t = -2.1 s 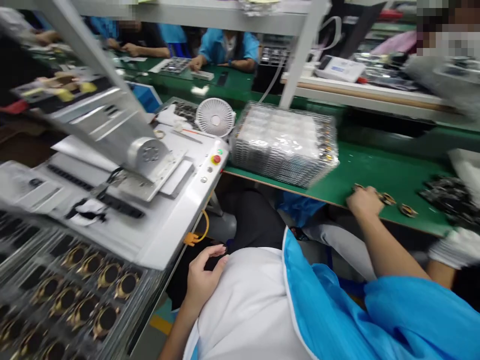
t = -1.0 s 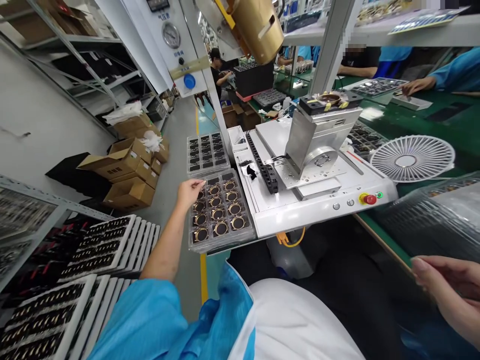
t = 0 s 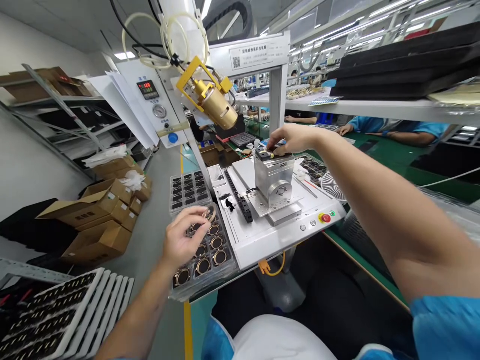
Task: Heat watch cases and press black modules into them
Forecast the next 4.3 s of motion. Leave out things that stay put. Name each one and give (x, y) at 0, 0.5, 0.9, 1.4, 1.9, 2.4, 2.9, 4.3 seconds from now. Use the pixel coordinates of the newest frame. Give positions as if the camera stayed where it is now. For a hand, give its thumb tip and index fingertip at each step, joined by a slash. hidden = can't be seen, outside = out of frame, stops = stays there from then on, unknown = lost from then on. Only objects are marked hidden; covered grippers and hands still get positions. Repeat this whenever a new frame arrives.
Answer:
rose-gold watch case: (275, 149) (313, 155) (349, 233) (325, 254) (296, 278) (293, 280) (299, 287) (289, 296)
rose-gold watch case: (209, 214) (275, 149) (280, 149) (291, 144) stops
round black module: hidden hidden hidden hidden hidden outside outside (304, 282)
left hand: (206, 226)/(208, 226) (275, 151)/(274, 156) (286, 172)/(280, 154) (281, 235)/(281, 212) (292, 285)/(291, 267) (296, 284)/(292, 266) (303, 291)/(297, 275) (289, 307)/(295, 274)
right hand: (275, 154)/(268, 152) (309, 161)/(314, 153) (347, 231)/(348, 227) (323, 237)/(329, 216) (295, 292)/(297, 255) (377, 274)/(379, 260) outside (302, 274)/(304, 278)

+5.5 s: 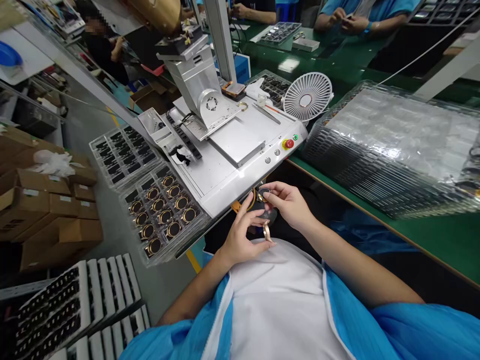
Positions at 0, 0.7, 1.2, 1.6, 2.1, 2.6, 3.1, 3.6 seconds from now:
rose-gold watch case: (266, 232) (256, 230) (244, 218) (246, 222) (248, 222) (248, 223) (241, 215) (239, 218)
round black module: (260, 196) (259, 204) (252, 219) (247, 222) (250, 221) (250, 223) (242, 215) (238, 219)
left hand: (273, 247)/(265, 210) (262, 237)/(262, 213) (248, 230)/(240, 207) (253, 236)/(240, 211) (253, 236)/(240, 211) (253, 236)/(240, 213) (244, 224)/(236, 205) (248, 229)/(231, 202)
right hand: (259, 193)/(259, 190) (251, 210)/(259, 205) (249, 217)/(259, 217) (245, 225)/(255, 213) (247, 224)/(253, 213) (240, 229)/(254, 223) (237, 211)/(249, 202) (260, 134)/(261, 143)

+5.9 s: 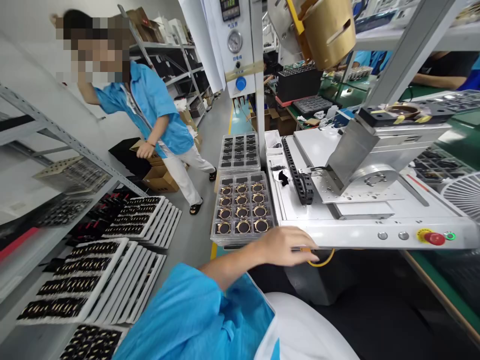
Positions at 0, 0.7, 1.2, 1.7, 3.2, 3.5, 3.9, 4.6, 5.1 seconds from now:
rose-gold watch case: (403, 110) (403, 110) (409, 107) (459, 66) hidden (357, 286) (340, 278) (340, 282) (373, 313)
rose-gold watch case: (226, 190) (243, 187) (256, 198) (370, 118) outside outside outside outside hidden
left hand: (316, 260)/(315, 252) (246, 189)/(244, 187) (254, 198)/(249, 203) (341, 133)/(335, 140) (341, 294)/(339, 279) (348, 290)/(344, 270) (342, 281)/(336, 262) (339, 284)/(331, 267) (361, 313)/(374, 288)

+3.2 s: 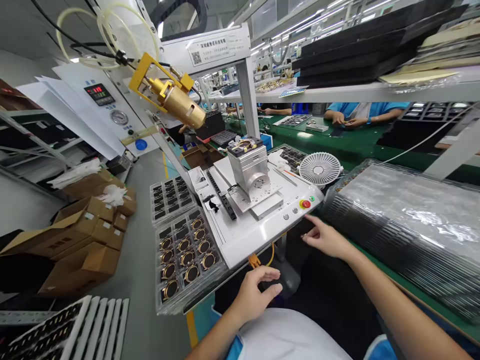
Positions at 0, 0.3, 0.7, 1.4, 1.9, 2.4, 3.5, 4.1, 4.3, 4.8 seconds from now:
rose-gold watch case: hidden (283, 272) (274, 272) (277, 274) (284, 289) (275, 292) (275, 293) (280, 297) (277, 298) (265, 273)
round black module: hidden hidden outside outside (304, 262) (274, 255) (266, 252) (272, 263) (278, 260) (271, 273)
left hand: (282, 285)/(279, 272) (281, 278)/(279, 262) (278, 273)/(274, 258) (278, 277)/(274, 265) (277, 296)/(290, 265) (274, 304)/(271, 255) (282, 311)/(266, 257) (288, 323)/(275, 279) (284, 315)/(280, 284) (266, 289)/(262, 264)
right hand: (301, 238)/(300, 217) (279, 292)/(279, 254) (334, 243)/(334, 230) outside (305, 267)/(305, 275) (279, 254)/(273, 254) (274, 234)/(278, 244) (273, 259)/(277, 259) (273, 264)/(277, 261) (269, 273)/(279, 275)

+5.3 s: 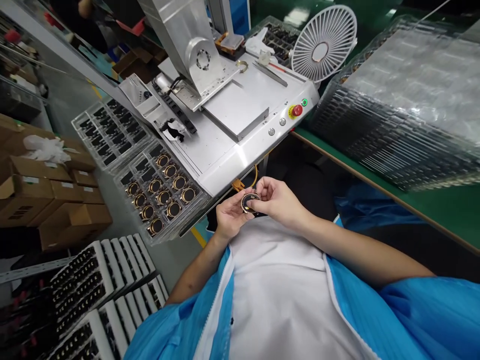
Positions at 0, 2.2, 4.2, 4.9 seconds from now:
rose-gold watch case: (249, 204) (243, 193) hidden hidden
round black module: (250, 204) (243, 193) hidden hidden
clear plastic tray: (416, 80) (416, 80) (416, 80) outside
left hand: (254, 217)/(242, 192) (249, 200)/(225, 177) (264, 206)/(262, 200) (265, 206)/(260, 206)
right hand: (247, 206)/(260, 195) (264, 96)/(262, 104) unknown

